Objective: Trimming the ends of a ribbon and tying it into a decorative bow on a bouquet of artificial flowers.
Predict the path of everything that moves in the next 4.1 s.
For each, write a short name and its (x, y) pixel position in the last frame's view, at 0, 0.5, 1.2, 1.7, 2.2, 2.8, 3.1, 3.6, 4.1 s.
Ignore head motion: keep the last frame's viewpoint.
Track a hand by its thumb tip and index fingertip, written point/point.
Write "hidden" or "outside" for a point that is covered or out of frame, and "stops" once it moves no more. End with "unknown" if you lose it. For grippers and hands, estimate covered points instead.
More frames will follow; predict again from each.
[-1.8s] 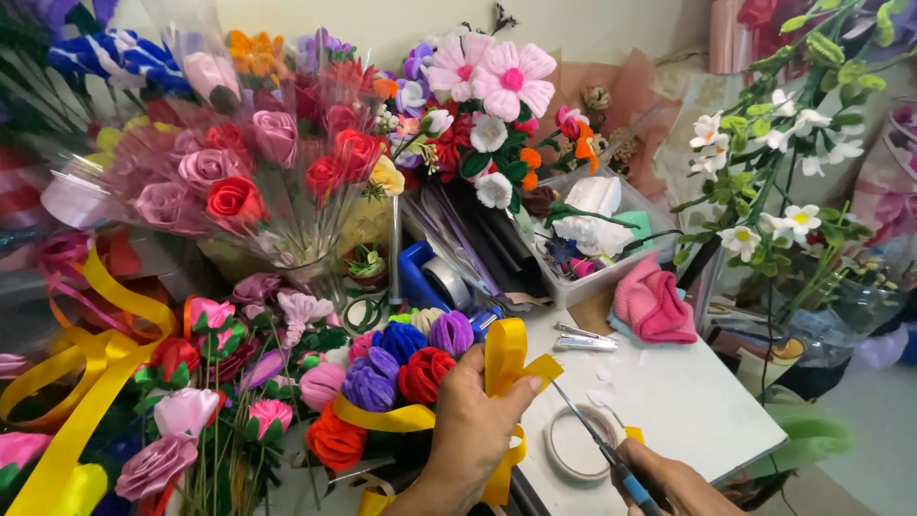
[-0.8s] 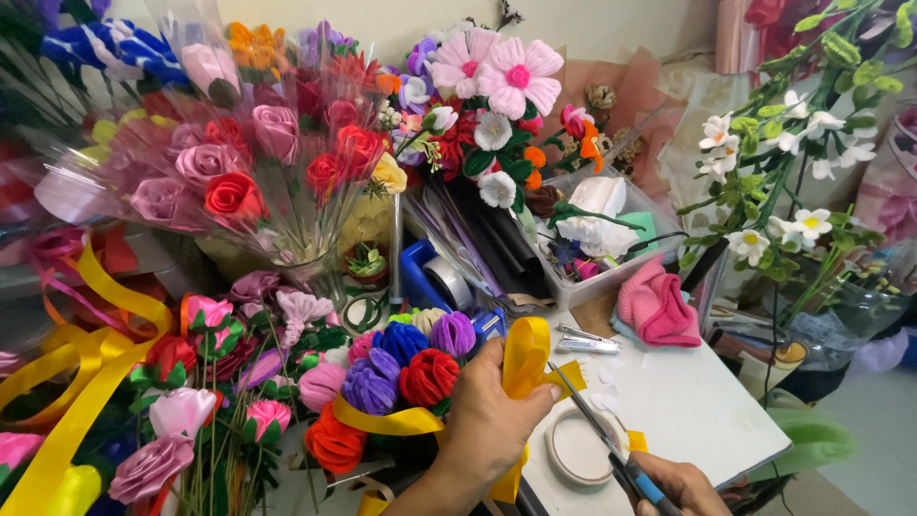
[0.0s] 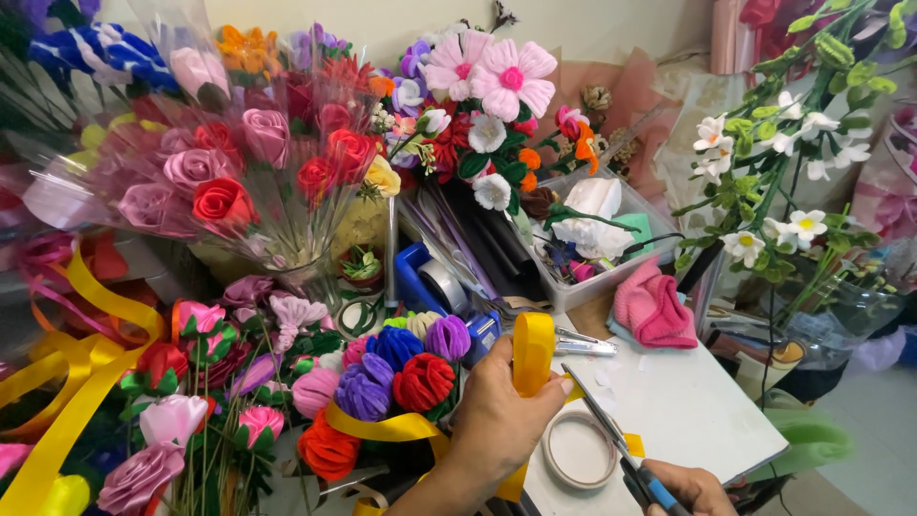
yellow satin ribbon bow: (532, 377) (545, 380) (555, 374) (555, 373) (563, 371) (530, 363) (465, 379) (409, 428) (408, 468)
blue and black handled scissors: (629, 459) (633, 460) (636, 454) (638, 451) (639, 449) (606, 386) (571, 379) (563, 382) (563, 382)
left hand: (569, 382)/(544, 362) (577, 387)/(555, 368) (587, 381)/(565, 365) (587, 379)/(564, 362) (593, 379)/(573, 360) (563, 366)/(544, 348) (505, 368)/(484, 342) (433, 406)/(412, 382) (417, 475)/(416, 454)
right hand: (635, 499)/(631, 494) (634, 497)/(633, 501) (643, 488)/(629, 468) (642, 481)/(627, 478) (655, 486)/(645, 467) (612, 418)/(642, 423) (590, 396)/(603, 379) (453, 470)/(474, 466) (427, 500)/(431, 491)

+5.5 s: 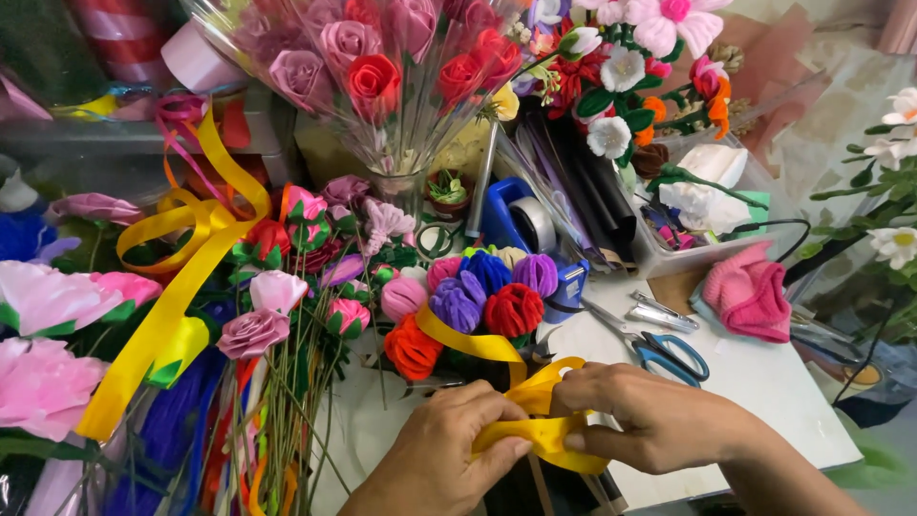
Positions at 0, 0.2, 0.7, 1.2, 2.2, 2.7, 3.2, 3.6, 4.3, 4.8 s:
yellow satin ribbon bow: (537, 427) (533, 407) (519, 401) (520, 401) (517, 397) (489, 407) (488, 410) (484, 409) (489, 406) (492, 410)
left hand: (528, 440)/(525, 423) (520, 416)/(514, 405) (483, 414)/(491, 416) (499, 414)/(496, 415) (489, 411)/(486, 411) (457, 446)/(434, 443) (481, 476)/(469, 494) (538, 474)/(527, 489) (514, 429)/(525, 414) (523, 430)/(525, 429)
right hand: (566, 439)/(573, 439) (562, 418)/(555, 408) (572, 398)/(549, 393) (552, 402)/(544, 398) (554, 411)/(543, 397) (531, 416)/(511, 405) (535, 418)/(505, 403) (527, 422)/(506, 406) (525, 426)/(519, 418) (533, 417)/(511, 412)

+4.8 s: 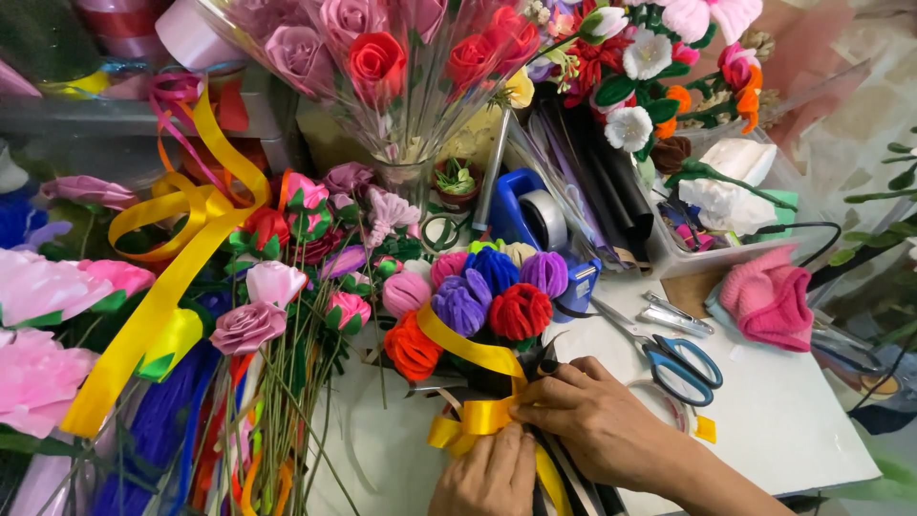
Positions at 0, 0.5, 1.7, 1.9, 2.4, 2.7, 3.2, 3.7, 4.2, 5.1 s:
yellow satin ribbon bow: (493, 413) (509, 408) (511, 406) (508, 406) (500, 410) (501, 400) (493, 398) (499, 396) (509, 401) (508, 407)
left hand: (525, 435)/(527, 434) (523, 428)/(524, 447) (524, 423)/(522, 448) (520, 421)/(519, 446) (529, 419)/(534, 438) (534, 413)/(540, 438) (531, 414)/(524, 433) (534, 424)/(525, 448) (520, 420)/(515, 446) (503, 424)/(502, 440)
right hand: (536, 423)/(513, 416) (586, 385)/(554, 377) (571, 393)/(587, 396) (566, 397)/(569, 381) (543, 422)/(522, 409) (544, 418)/(523, 411) (512, 386)/(514, 363) (523, 366)/(523, 371) (557, 377)/(555, 371) (555, 355)/(552, 348)

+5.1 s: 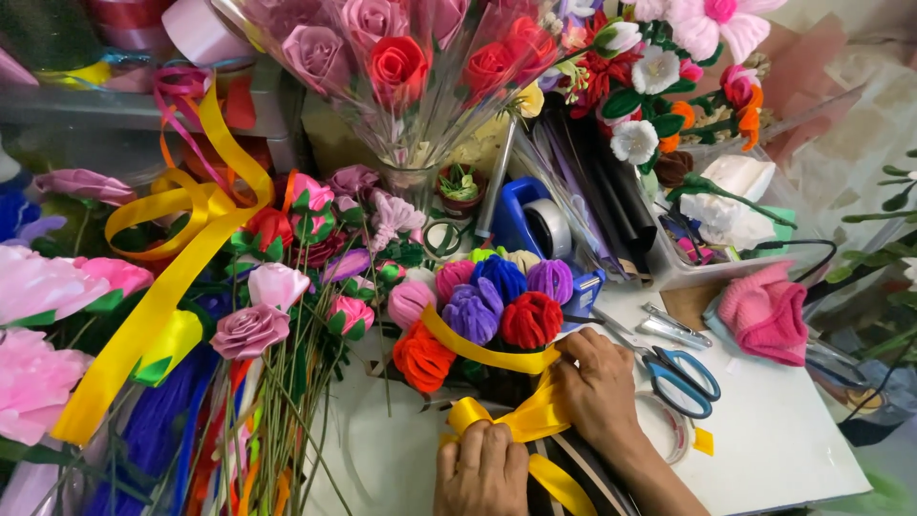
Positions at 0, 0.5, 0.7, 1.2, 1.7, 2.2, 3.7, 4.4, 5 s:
yellow satin ribbon bow: (516, 419) (522, 419) (513, 417) (483, 409) (519, 419) (498, 407) (519, 412) stops
left hand: (514, 437)/(512, 453) (518, 438)/(518, 457) (526, 442)/(520, 455) (535, 444)/(527, 460) (529, 440)/(522, 457) (530, 448)/(530, 449) (544, 439)/(545, 447) (529, 441)/(524, 428) (530, 436)/(528, 421)
right hand: (562, 366)/(559, 359) (574, 374)/(567, 367) (548, 388)/(548, 383) (489, 362)/(509, 364) (564, 410)/(569, 411) (526, 379)/(528, 385) (561, 440)/(531, 438) (545, 434)/(530, 427) (548, 436)/(534, 429)

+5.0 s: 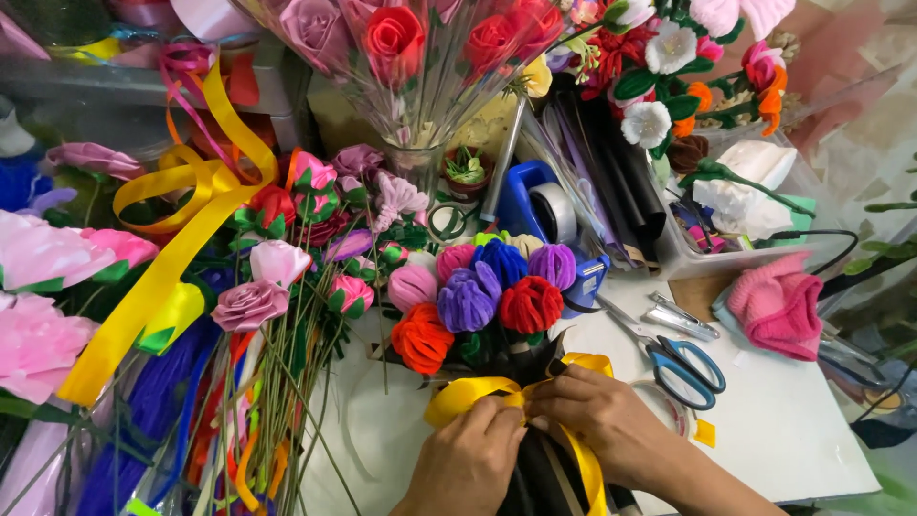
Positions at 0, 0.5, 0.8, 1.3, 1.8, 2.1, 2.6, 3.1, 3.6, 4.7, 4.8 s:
yellow satin ribbon bow: (516, 397) (515, 403) (514, 403) (509, 402) (549, 413) (545, 395) (536, 394) (532, 389) (525, 382) (514, 395) (513, 393)
left hand: (520, 421)/(519, 406) (470, 393)/(476, 381) (493, 422)/(505, 385) (490, 372)/(497, 358) (529, 412)/(575, 389) (536, 408)/(551, 385) (512, 413)/(537, 379) (506, 409)/(530, 384) (532, 418)/(537, 401) (505, 398)/(499, 375) (514, 403)/(493, 366)
right hand: (537, 421)/(524, 414) (524, 424)/(519, 416) (524, 427)/(516, 417) (530, 433)/(513, 410) (546, 440)/(544, 436) (557, 457)/(539, 433) (557, 437)/(533, 418) (565, 407)/(541, 404) (522, 401)/(512, 403) (533, 394)/(514, 395) (533, 395)/(510, 392)

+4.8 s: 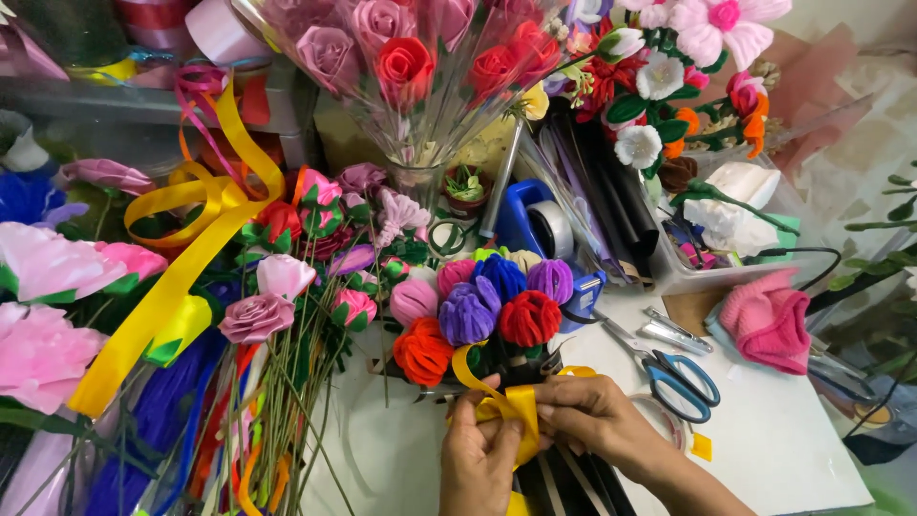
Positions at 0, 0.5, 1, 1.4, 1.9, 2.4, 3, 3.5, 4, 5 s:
yellow satin ribbon bow: (517, 407) (520, 410) (537, 411) (538, 409) (530, 411) (529, 409) (538, 409) (534, 413) stops
left hand: (518, 417)/(497, 381) (527, 423)/(484, 370) (507, 414)/(491, 388) (496, 416)/(493, 402) (494, 448)/(495, 437) (490, 469)/(484, 466) (550, 439)/(529, 395) (535, 436)/(521, 401) (469, 434)/(456, 403) (483, 454)/(441, 404)
right hand: (537, 409)/(514, 407) (548, 423)/(555, 430) (577, 398)/(597, 406) (603, 379)/(632, 387) (596, 370)/(629, 380) (591, 362)/(630, 369) (596, 405)/(611, 401) (596, 399)/(611, 408) (607, 394)/(620, 397) (608, 382)/(608, 374)

